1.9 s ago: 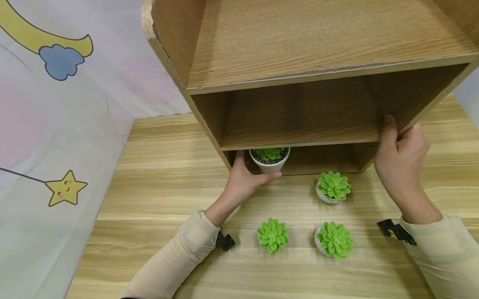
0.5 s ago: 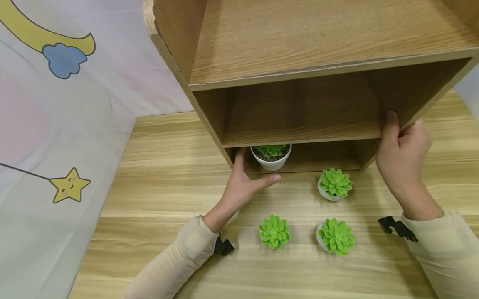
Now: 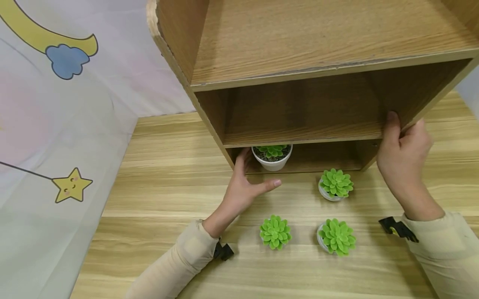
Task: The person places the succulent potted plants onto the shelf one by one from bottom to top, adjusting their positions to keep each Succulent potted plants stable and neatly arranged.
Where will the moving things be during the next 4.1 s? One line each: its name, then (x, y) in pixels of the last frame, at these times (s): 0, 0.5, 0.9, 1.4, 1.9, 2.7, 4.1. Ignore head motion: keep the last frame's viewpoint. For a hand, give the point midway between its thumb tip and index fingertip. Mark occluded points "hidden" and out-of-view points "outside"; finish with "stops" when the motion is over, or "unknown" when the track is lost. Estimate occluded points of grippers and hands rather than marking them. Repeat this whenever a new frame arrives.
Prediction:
left hand: (260, 162) (258, 166) (259, 172) (261, 176) (263, 181) (269, 187) (291, 193)

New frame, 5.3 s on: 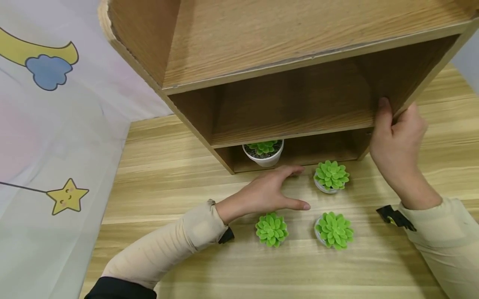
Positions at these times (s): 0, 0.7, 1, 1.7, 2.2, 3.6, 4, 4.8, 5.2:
left hand: (301, 185) (311, 183) (310, 181) (317, 174) (321, 173) (322, 177) stops

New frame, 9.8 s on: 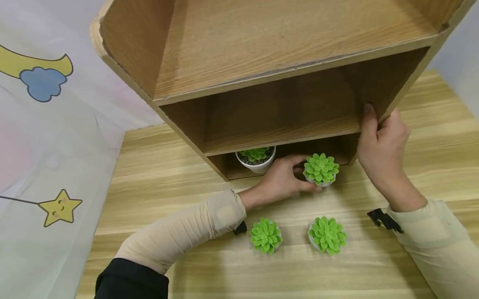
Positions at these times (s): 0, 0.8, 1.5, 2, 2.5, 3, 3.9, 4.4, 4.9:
green succulent in small white pot: (321, 169) (324, 164) (326, 164) (326, 163) (322, 161) (323, 160) (322, 153) stops
left hand: (312, 173) (314, 169) (316, 169) (316, 167) (311, 163) (309, 162) (309, 155) (313, 153) (315, 151)

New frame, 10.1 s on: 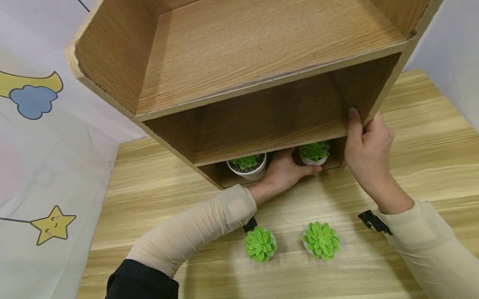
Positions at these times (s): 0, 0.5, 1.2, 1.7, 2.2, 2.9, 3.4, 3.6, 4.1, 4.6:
left hand: (307, 150) (303, 151) (300, 153) (299, 155) (299, 159) (299, 168) (297, 173) (295, 176) (287, 180) (286, 188)

